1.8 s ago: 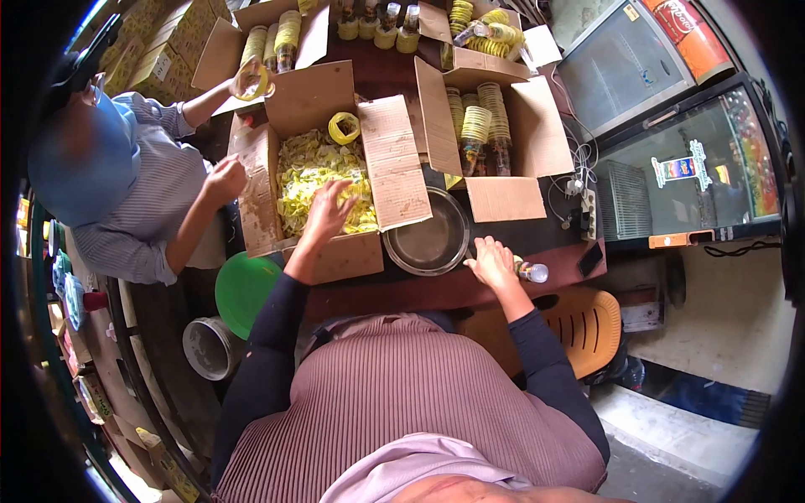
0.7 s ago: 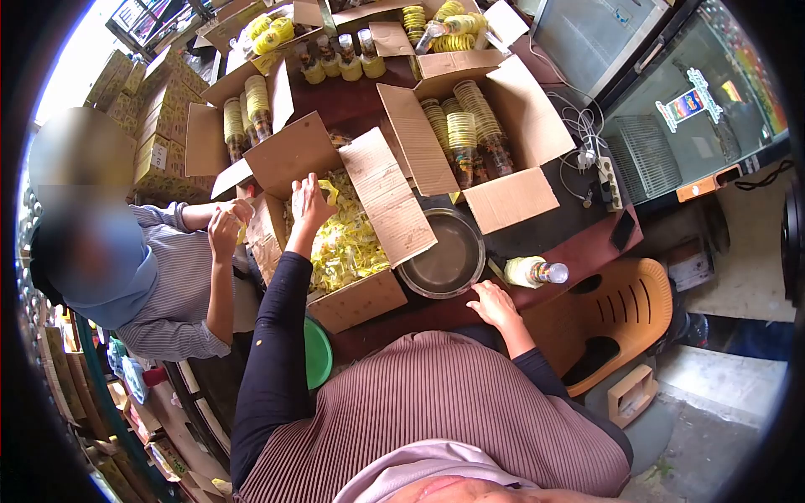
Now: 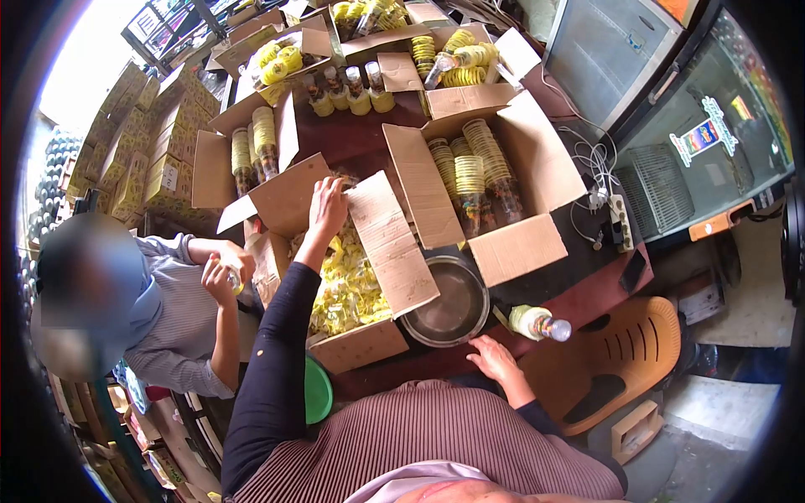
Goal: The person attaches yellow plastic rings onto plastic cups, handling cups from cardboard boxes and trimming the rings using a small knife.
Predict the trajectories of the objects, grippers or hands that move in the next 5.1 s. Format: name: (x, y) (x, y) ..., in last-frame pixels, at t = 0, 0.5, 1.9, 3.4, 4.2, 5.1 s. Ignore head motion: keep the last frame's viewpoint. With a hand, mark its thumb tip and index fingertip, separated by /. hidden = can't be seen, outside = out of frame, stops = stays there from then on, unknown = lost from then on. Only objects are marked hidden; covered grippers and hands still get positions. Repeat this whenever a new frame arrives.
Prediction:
clear printed plastic cup with yellow rim: hidden hidden (374, 290) (454, 388) (422, 395) (425, 385)
clear printed plastic cup with yellow rim: hidden hidden (399, 298) (465, 383) (436, 362) (430, 360)
left hand: (343, 193)/(343, 177) (348, 182)/(345, 173) (360, 282)/(364, 269) (441, 403)/(434, 381) (433, 404)/(412, 388) (434, 396)/(415, 381)
right hand: (470, 354)/(472, 339) (476, 354)/(478, 345) (412, 329)/(434, 268) (469, 394)/(475, 357) (442, 361)/(454, 335) (513, 322)/(535, 299)

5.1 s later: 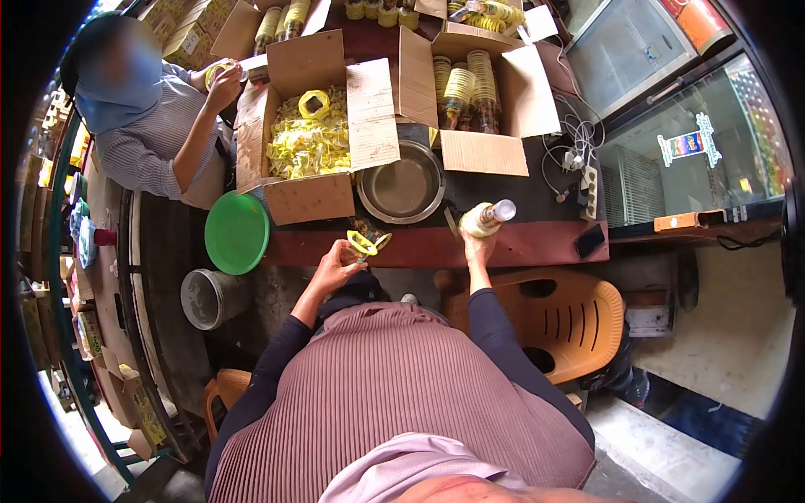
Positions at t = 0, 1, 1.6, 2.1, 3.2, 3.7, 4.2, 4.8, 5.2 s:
clear printed plastic cup with yellow rim: (358, 248) (348, 256) (355, 274) (375, 257) (330, 190) (320, 176) (323, 175) (324, 176) (324, 169)
small knife: (452, 224) (452, 223) (451, 230) (449, 237) (355, 198) (346, 189) (344, 185) stops
left hand: (364, 262)/(350, 243) (354, 269)/(341, 252) (361, 287)/(345, 268) (385, 273)/(366, 246) (339, 207)/(330, 167) (326, 194)/(332, 160) (327, 192)/(328, 173) (332, 190)/(335, 174) (329, 187)/(330, 163)
right hand: (461, 222)/(488, 210) (453, 228)/(460, 226) (454, 227)/(459, 226) (450, 246)/(451, 244) (372, 204)/(362, 193) (358, 193)/(353, 181) (354, 189)/(347, 179) (358, 180)/(351, 173) (359, 180)/(356, 175)

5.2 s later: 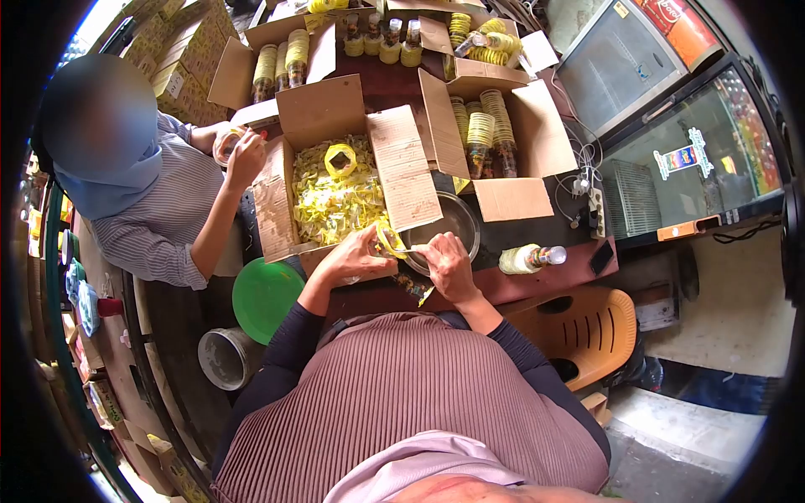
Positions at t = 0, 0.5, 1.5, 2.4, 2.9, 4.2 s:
small knife: (410, 251) (417, 250) (418, 227) (415, 220) (404, 226) (412, 240)
left hand: (393, 262)/(384, 233) (398, 260)/(394, 234) (391, 249)/(385, 211) (395, 253)/(392, 230) (385, 263)/(390, 252) (393, 268)/(390, 243)
right hand: (423, 252)/(419, 247) (432, 253)/(424, 247) (430, 232)/(426, 228) (434, 225)/(427, 218) (427, 226)/(419, 220) (428, 237)/(423, 232)

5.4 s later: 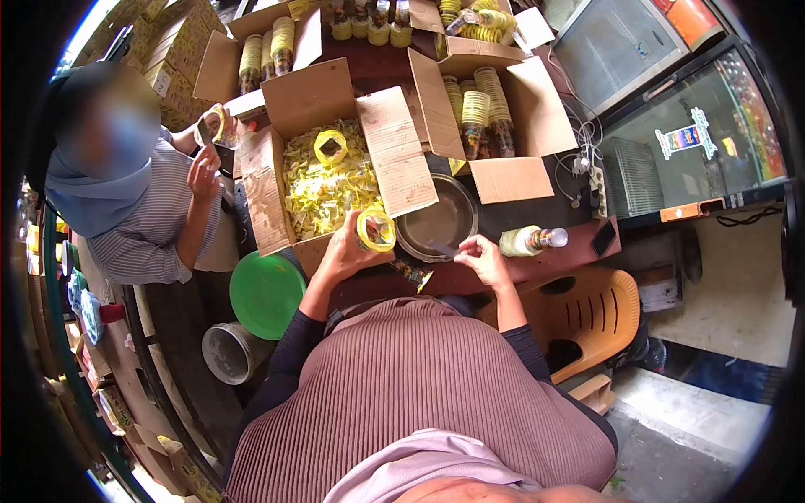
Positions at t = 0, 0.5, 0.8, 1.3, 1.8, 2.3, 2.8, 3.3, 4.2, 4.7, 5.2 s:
clear printed plastic cup with yellow rim: (374, 231) (386, 238) (399, 250) (377, 266) (391, 249) (369, 256) (357, 224) (354, 230) (363, 254) (365, 258) (376, 246)
small knife: (447, 250) hidden hidden hidden hidden (461, 276) stops
left hand: (389, 251)/(365, 209) (394, 252)/(381, 215) (407, 264)/(396, 232) (387, 289)/(378, 256) (394, 270)/(384, 239) (380, 264)/(358, 235) (367, 243)/(340, 208) (369, 245)/(338, 216) (380, 270)/(371, 238) (379, 279)/(379, 253) (383, 260)/(367, 233)
right hand: (456, 254)/(462, 246) (466, 263)/(476, 250) (408, 243)/(421, 232) (376, 248)/(384, 242) (388, 212)/(391, 227) (433, 161)/(428, 177) (360, 187)/(362, 170) (351, 210)/(358, 202) (359, 238)/(369, 230) (365, 242)/(377, 237) (374, 210)/(374, 226)

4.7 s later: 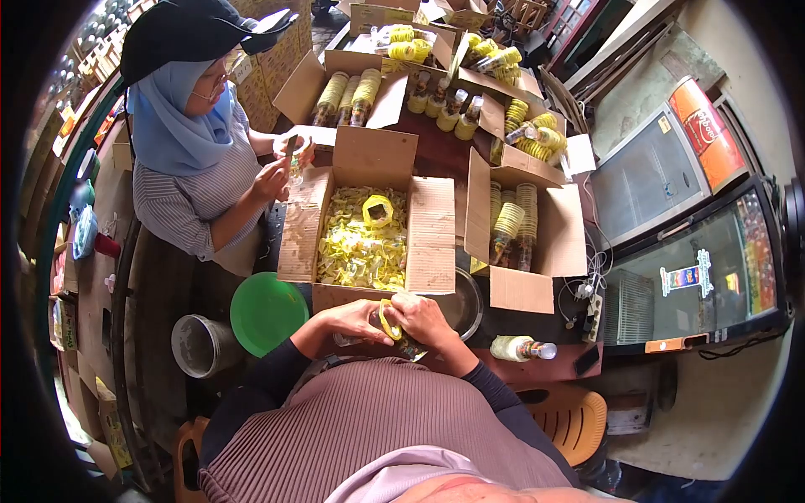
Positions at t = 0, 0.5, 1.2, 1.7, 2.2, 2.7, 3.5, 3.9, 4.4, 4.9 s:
clear printed plastic cup with yellow rim: (382, 321) (396, 313) (396, 317) (394, 311) (377, 325) (319, 320) (361, 320) (391, 334) (407, 349) (421, 354)
left hand: (390, 342)/(395, 320) (398, 327)/(392, 301) (395, 325)/(391, 292) (396, 333)/(380, 288) (382, 331)/(376, 306) (345, 337)/(329, 309) (383, 331)/(356, 310) (404, 351)/(379, 327) (416, 368)/(407, 335) (422, 352)/(414, 337)
right hand: (388, 307)/(398, 307) (405, 283)/(399, 296) (412, 291)/(409, 304) (409, 315)/(410, 330) (386, 333)/(391, 343) (436, 307)/(431, 304) (367, 311)/(382, 295) (392, 325)/(400, 318) (415, 325)/(415, 336) (436, 293)/(430, 301)

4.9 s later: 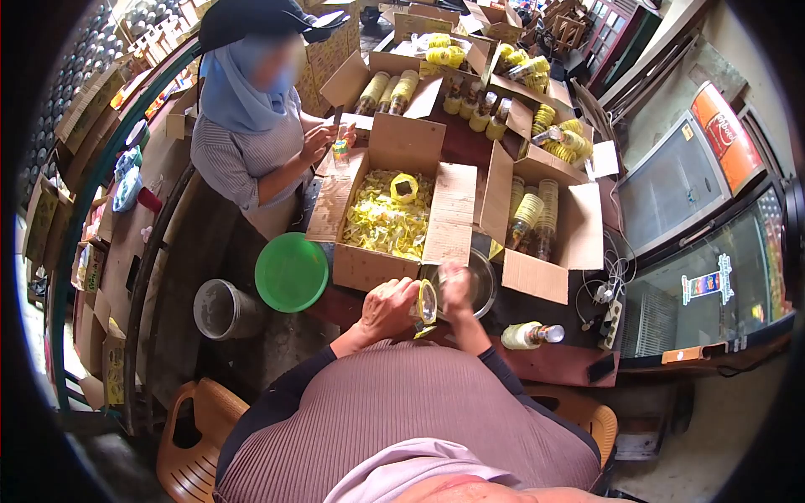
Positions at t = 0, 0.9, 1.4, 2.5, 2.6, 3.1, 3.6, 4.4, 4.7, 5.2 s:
clear printed plastic cup with yellow rim: (421, 303) (387, 285) (402, 300) (384, 271) (381, 271) (379, 275) (392, 292) (409, 310) (413, 307) (430, 294)
small knife: (458, 339) (458, 339) (458, 339) (458, 339) (458, 339) (458, 339) (458, 339) (459, 340) (462, 327) (471, 292)
left hand: (423, 303)/(416, 284) (400, 299)/(395, 272) (415, 321)/(416, 295) (395, 289)/(374, 252) (392, 284)/(376, 251) (399, 289)/(383, 265) (400, 306)/(395, 280) (415, 322)/(411, 296) (426, 323)/(418, 291) (439, 292)/(432, 271)
right hand: (447, 257)/(440, 264) (389, 274)/(405, 263) (407, 283)/(421, 279) (413, 220)/(417, 216) (410, 221)/(412, 215) (456, 297)/(454, 295) (468, 343)/(471, 340) (471, 340)/(472, 336) (467, 346)/(468, 342) (473, 306)/(474, 296)

